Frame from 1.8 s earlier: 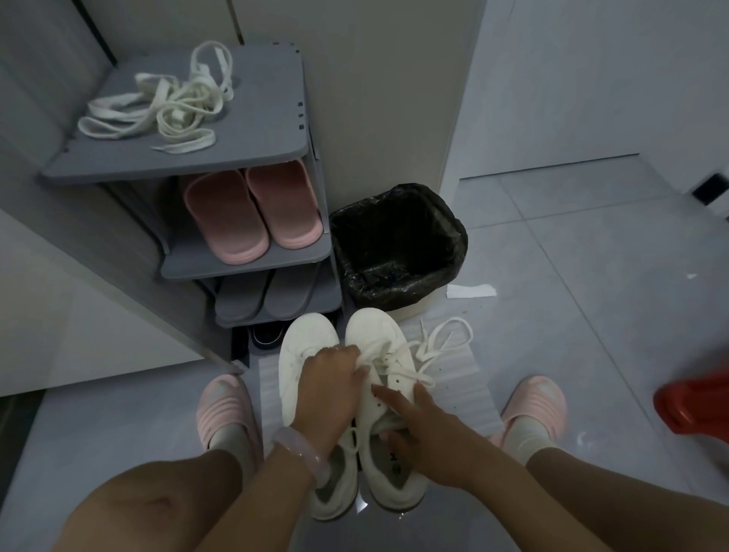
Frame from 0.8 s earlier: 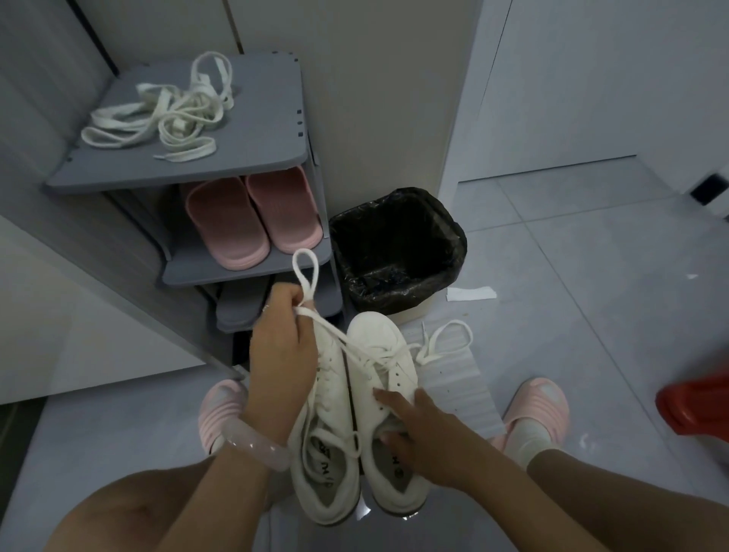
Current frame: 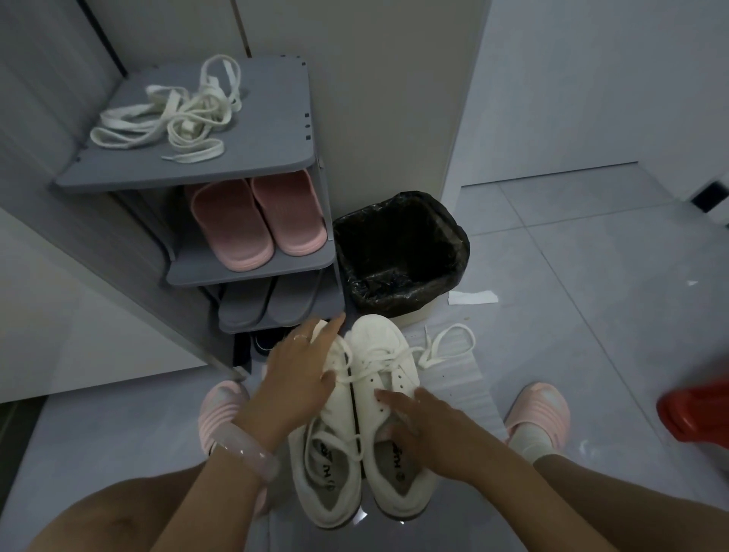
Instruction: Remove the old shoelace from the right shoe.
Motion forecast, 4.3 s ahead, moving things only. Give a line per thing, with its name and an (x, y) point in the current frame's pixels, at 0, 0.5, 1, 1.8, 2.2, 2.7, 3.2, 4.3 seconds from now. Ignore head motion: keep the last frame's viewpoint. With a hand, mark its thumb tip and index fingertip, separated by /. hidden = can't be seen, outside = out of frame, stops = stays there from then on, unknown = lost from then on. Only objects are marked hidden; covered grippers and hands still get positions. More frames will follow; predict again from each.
old white shoelace: (392, 357) (385, 365) (378, 363) (419, 368) (399, 373) (405, 376) stops
left hand: (329, 361)/(338, 308) (381, 416)/(391, 367) (381, 421)/(395, 376) (388, 408)/(400, 369) (393, 416)/(400, 376) (407, 425)/(405, 375) (400, 418)/(408, 378) (393, 412)/(404, 382)
right hand: (384, 422)/(370, 385) (406, 359)/(407, 372) (399, 384)/(397, 373) (438, 345)/(444, 344) (418, 362)/(420, 363) (421, 365)/(419, 354) (438, 348)/(430, 325) (424, 359)/(422, 357)

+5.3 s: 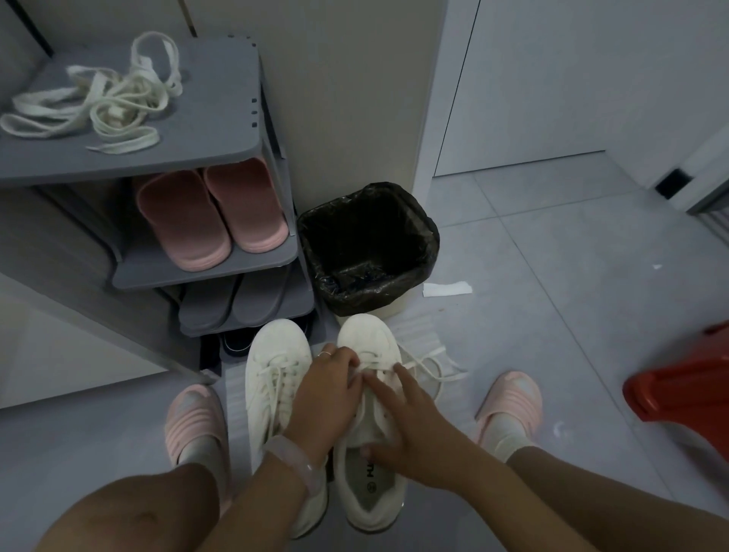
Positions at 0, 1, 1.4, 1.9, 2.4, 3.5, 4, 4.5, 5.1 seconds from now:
old white shoelace: (390, 365) (387, 367) (380, 363) (361, 358) (372, 358) (371, 364) (354, 360) stops
left hand: (360, 364)/(359, 358) (349, 374)/(354, 358) (328, 332)/(330, 326) (295, 315)/(301, 313) (351, 367)/(355, 361) (332, 339)/(340, 352) (247, 299)/(259, 308) (341, 378)/(340, 361) (377, 427)/(377, 375)
right hand: (355, 448)/(365, 366) (359, 422)/(352, 384) (360, 420)/(351, 384) (358, 422)/(350, 382) (357, 431)/(347, 406) (356, 421)/(342, 389) (350, 412)/(337, 381) (371, 359)/(366, 349) (380, 356)/(369, 347)

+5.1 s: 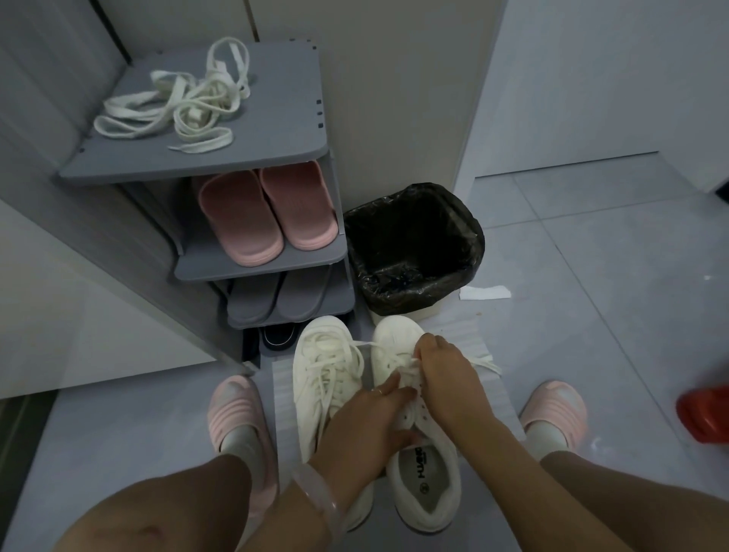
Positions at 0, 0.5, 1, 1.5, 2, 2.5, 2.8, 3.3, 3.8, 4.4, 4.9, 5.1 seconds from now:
old white shoelace: (404, 360) (428, 356) (425, 356) (424, 360) (430, 359) (428, 361) (426, 359) (440, 359) (451, 366) (450, 365) (451, 359) (430, 336)
left hand: (428, 428)/(427, 376) (425, 427)/(425, 378) (426, 428)/(423, 377) (426, 428)/(425, 378) (427, 428)/(424, 379) (421, 414)/(424, 371) (419, 413)/(440, 387) (425, 410)/(437, 390) (429, 411)/(439, 392) (426, 380)/(435, 361) (394, 341)/(397, 349) (359, 288)/(368, 297)
right hand: (428, 357)/(417, 347) (476, 320)/(465, 287) (447, 349)/(442, 355) (465, 344)/(466, 311) (484, 339)/(489, 333) (451, 353)/(442, 333) (445, 350)/(435, 343) (483, 358)/(487, 361) (466, 377)/(488, 397) (458, 371)/(450, 351) (405, 434)/(395, 385) (400, 426)/(398, 391)

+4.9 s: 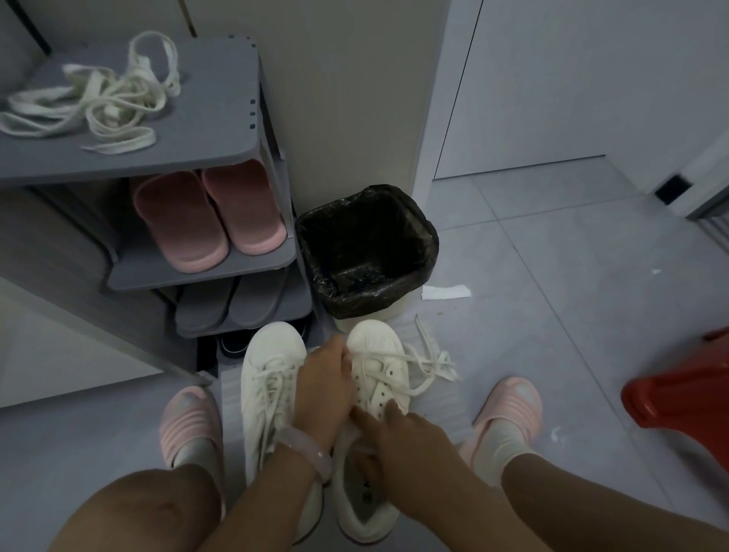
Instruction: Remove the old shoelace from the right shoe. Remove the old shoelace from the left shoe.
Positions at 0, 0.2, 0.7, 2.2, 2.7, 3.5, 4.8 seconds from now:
white right sneaker: (371, 428) (371, 430) (370, 429) (366, 433) (366, 433) (366, 433) (420, 397)
old white shoelace: (399, 361) (369, 339) (374, 350) (315, 326) (356, 348) (325, 276) (353, 281)
old white shoelace: (273, 393) (273, 393) (273, 393) (273, 393) (273, 393) (273, 393) (280, 410)
left hand: (343, 346)/(345, 353) (296, 294)/(305, 302) (345, 371)/(340, 381) (293, 335)/(301, 300) (304, 321)/(314, 342) (228, 328)/(249, 293) (279, 435)/(260, 416)
right hand: (349, 441)/(341, 390) (344, 433)/(346, 396) (340, 440)/(331, 390) (321, 317)/(319, 328) (375, 333)/(350, 321) (322, 291)/(312, 285) (438, 398)/(438, 329)

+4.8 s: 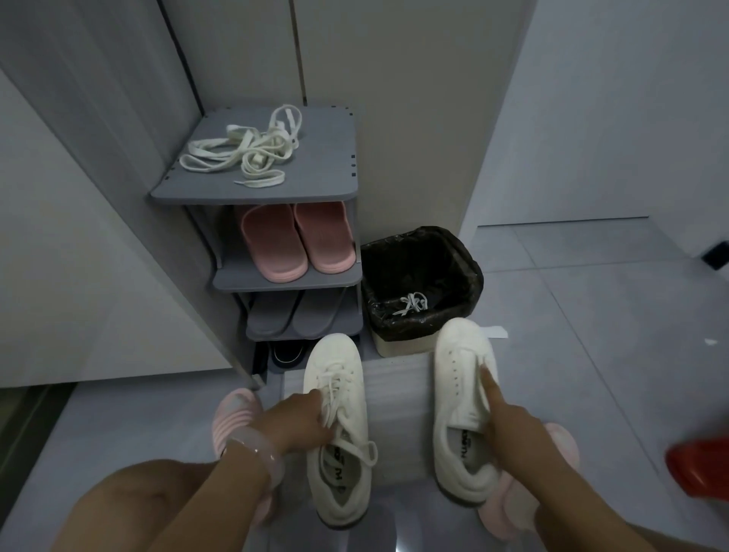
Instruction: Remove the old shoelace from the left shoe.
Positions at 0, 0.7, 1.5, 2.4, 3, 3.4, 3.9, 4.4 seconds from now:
white right sneaker: (466, 410) (481, 406) stops
white left sneaker: (338, 428) (365, 435) stops
old white shoelace: (338, 407) (363, 408) (367, 410) (374, 404) (383, 399) (373, 404) (384, 394) (374, 398)
left hand: (337, 429)/(320, 412) (362, 416)/(351, 402) (361, 407)/(355, 408) (368, 416)/(357, 406) (366, 416)/(358, 408) (367, 417)/(357, 408) (362, 407)/(358, 410) (361, 412)/(352, 412)
right hand: (481, 416)/(485, 353) (369, 418)/(377, 419) (381, 420)/(387, 424) (408, 385)/(413, 387) (440, 372)/(434, 359) (401, 463)/(398, 435) (411, 398)/(412, 368) (371, 427)/(392, 404)

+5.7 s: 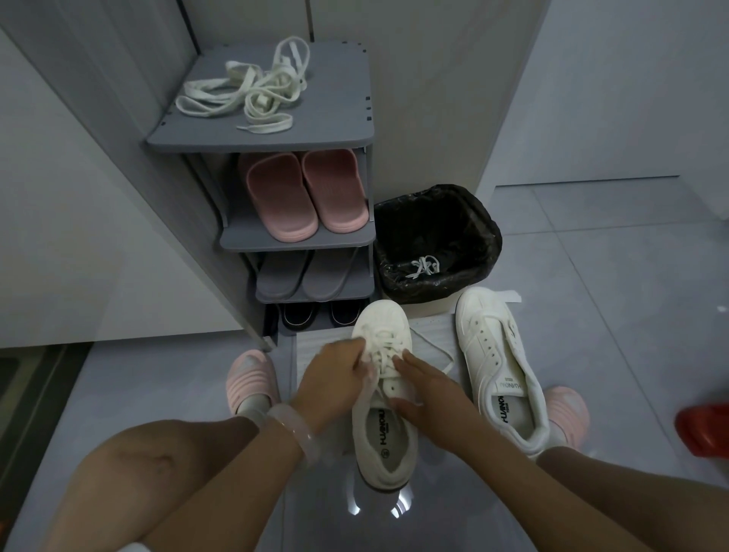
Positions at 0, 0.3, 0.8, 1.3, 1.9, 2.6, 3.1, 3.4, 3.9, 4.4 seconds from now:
old white shoelace: (385, 354) (360, 342) (380, 356) (384, 353) (389, 351) (389, 354) (401, 351) (389, 350) (408, 352) (414, 350)
left hand: (368, 351)/(358, 364) (294, 287)/(303, 285) (368, 368)/(356, 364) (382, 385)/(365, 387) (372, 374)/(363, 380) (372, 376)/(362, 382) (385, 377)/(377, 361) (384, 373)/(380, 351) (384, 375)/(371, 357) (385, 376)/(375, 357)
right hand: (385, 398)/(391, 348) (386, 396)/(390, 348) (386, 366)/(388, 360) (398, 355)/(404, 353) (407, 353)/(410, 352) (407, 350)/(410, 342) (443, 325)/(439, 321) (417, 383)/(408, 363) (452, 349)/(449, 322) (474, 310)/(471, 311)

